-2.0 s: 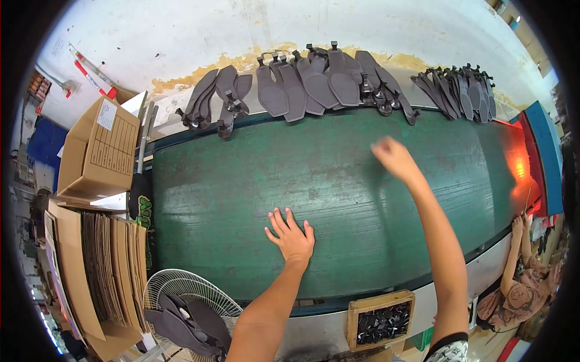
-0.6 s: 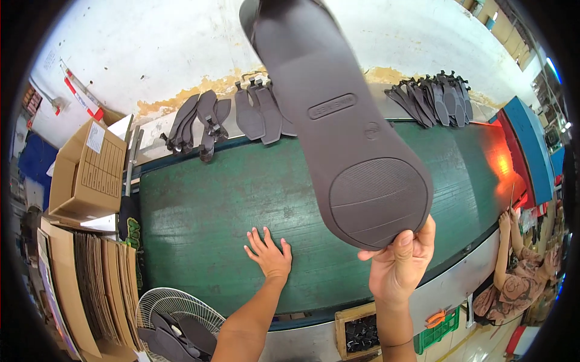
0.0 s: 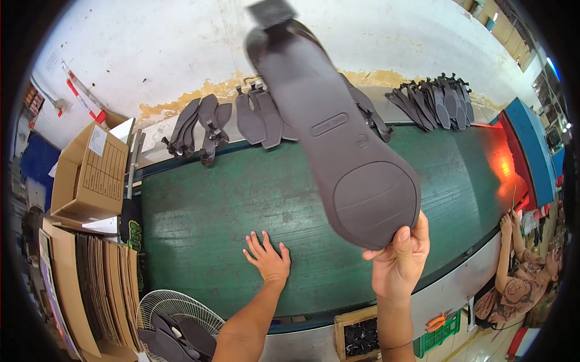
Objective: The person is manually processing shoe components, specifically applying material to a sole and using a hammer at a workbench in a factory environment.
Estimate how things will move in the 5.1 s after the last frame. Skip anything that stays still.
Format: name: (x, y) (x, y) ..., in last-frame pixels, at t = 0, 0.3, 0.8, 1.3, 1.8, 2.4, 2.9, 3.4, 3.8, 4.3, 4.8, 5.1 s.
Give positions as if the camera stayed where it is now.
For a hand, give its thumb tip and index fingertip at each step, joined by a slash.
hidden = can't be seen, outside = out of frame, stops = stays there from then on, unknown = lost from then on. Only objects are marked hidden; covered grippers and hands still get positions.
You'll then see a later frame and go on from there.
dark heeled shoe sole: (337, 131) (352, 135) (273, 72) (253, 120) stops
dark heeled shoe sole: hidden hidden hidden (319, 103) (320, 101) (308, 114) (329, 103) (346, 67) (292, 105) stops
dark sole with white heel seat: (340, 91) (340, 91) (340, 91) (340, 91) (340, 91) (340, 91) (340, 91) (340, 91) (345, 91) (336, 81) (359, 90) (369, 98)
right hand: (407, 231)/(398, 200) (401, 197)/(394, 175) (309, 87)/(298, 85) (332, 128)/(333, 132) (329, 116)/(331, 117) (376, 190)/(370, 168) (391, 183)/(386, 153) (373, 94)/(366, 89) (349, 105)/(360, 97) (350, 106)/(354, 92) (366, 216)/(390, 204) (377, 227)/(396, 214)

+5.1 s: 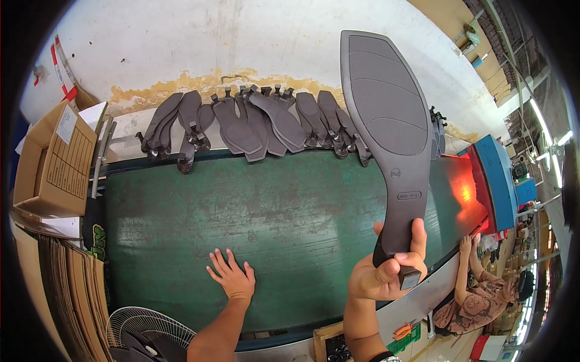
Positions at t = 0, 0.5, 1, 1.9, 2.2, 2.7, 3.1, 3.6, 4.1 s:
dark sole with white heel seat: (395, 149) (372, 75) (316, 102) stops
dark sole with white heel seat: (353, 136) (353, 136) (353, 136) (400, 136) (416, 138) (431, 114) (237, 104) (201, 123) (216, 126)
right hand: (388, 264)/(398, 250) (391, 121)/(389, 110) (369, 148)/(382, 148) (396, 207)/(415, 201) (409, 215)/(429, 211) (427, 174)/(439, 170) (279, 130)/(297, 118) (208, 194)/(213, 187) (243, 147)/(242, 144)

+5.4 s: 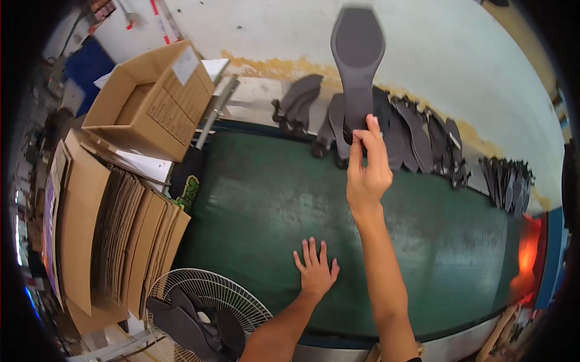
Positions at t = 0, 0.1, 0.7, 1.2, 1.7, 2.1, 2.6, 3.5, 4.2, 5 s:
dark heeled shoe sole: (358, 77) (370, 75) (400, 80) (372, 69) (339, 114) stops
small bunch of dark heeled soles: (297, 104) (297, 104) (297, 104) (297, 104) (297, 104) (297, 104) (297, 104) (296, 111) (298, 106) (282, 128)
right hand: (358, 139)/(361, 132) (361, 151)/(365, 145) (384, 166)/(395, 160) (366, 139)/(374, 128) (331, 149)/(337, 136) (316, 158)/(321, 134) (291, 149)/(293, 118) (302, 144)/(301, 143) (272, 132)/(280, 102) (249, 200)/(243, 188)

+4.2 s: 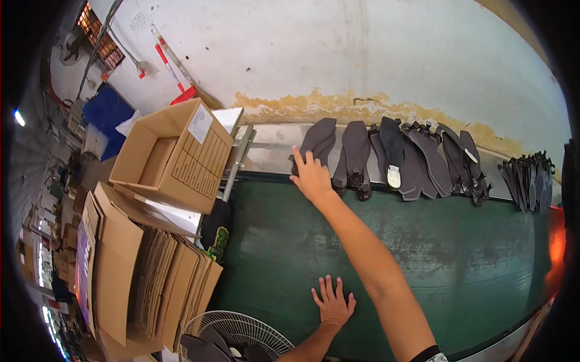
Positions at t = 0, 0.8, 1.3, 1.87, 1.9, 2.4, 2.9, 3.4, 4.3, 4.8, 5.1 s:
small bunch of dark heeled soles: (315, 147) (298, 183) (254, 233) (235, 246) (235, 246) (233, 220) (360, 116) (377, 148) (371, 151) stops
left hand: (351, 295)/(338, 280) (351, 297)/(339, 283) (351, 295)/(339, 280) (349, 293)/(338, 278) (350, 293)/(338, 278) (348, 298)/(337, 282) (342, 296)/(329, 280) (332, 293)/(320, 277) (320, 277)/(310, 263) (343, 287)/(334, 277) (408, 291)/(406, 278)
right hand: (294, 177)/(298, 147) (274, 253)/(267, 243) (295, 328)/(279, 327) (281, 332)/(269, 331) (284, 331)/(270, 331) (275, 305)/(267, 301) (350, 162)/(353, 153) (366, 188)/(371, 166) (443, 311)/(461, 294) (440, 312)/(458, 295) unknown

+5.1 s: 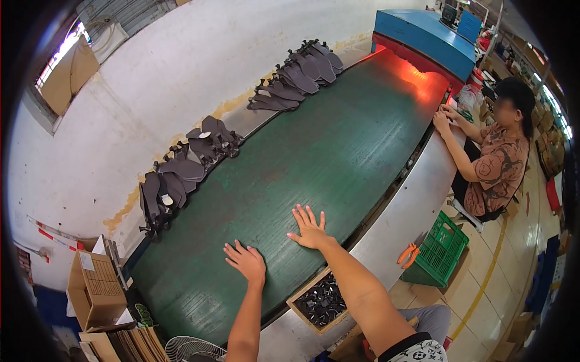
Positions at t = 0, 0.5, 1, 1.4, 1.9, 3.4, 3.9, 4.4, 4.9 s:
fanned bunch of dark heeled soles: (275, 96) (275, 96) (275, 96) (275, 96) (286, 96) (265, 106) (268, 128) (268, 143) (239, 120)
left hand: (247, 248)/(235, 242) (250, 249)/(236, 243) (247, 243)/(235, 241) (244, 245)/(232, 245) (258, 247)/(246, 247) (254, 254)/(241, 253) (252, 254)/(240, 253) (245, 258)/(233, 256) (246, 256)/(234, 255)

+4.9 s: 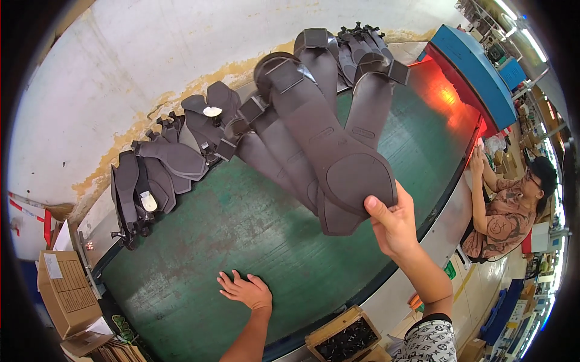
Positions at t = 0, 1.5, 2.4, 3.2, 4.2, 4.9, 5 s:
dark sole with white heel seat: (201, 107) (201, 107) (201, 107) (201, 107) (201, 107) (204, 104) (197, 82)
fanned bunch of dark heeled soles: (322, 136) (281, 94) stops
dark heeled shoe sole: (225, 105) (225, 105) (211, 40) outside (228, 111) (219, 103) (219, 103)
right hand: (371, 199)/(364, 173) (268, 105)/(279, 87) (301, 93)/(312, 65) (287, 106)/(301, 78) (275, 151)/(258, 132) (218, 108)/(223, 104) (235, 92)/(232, 97)

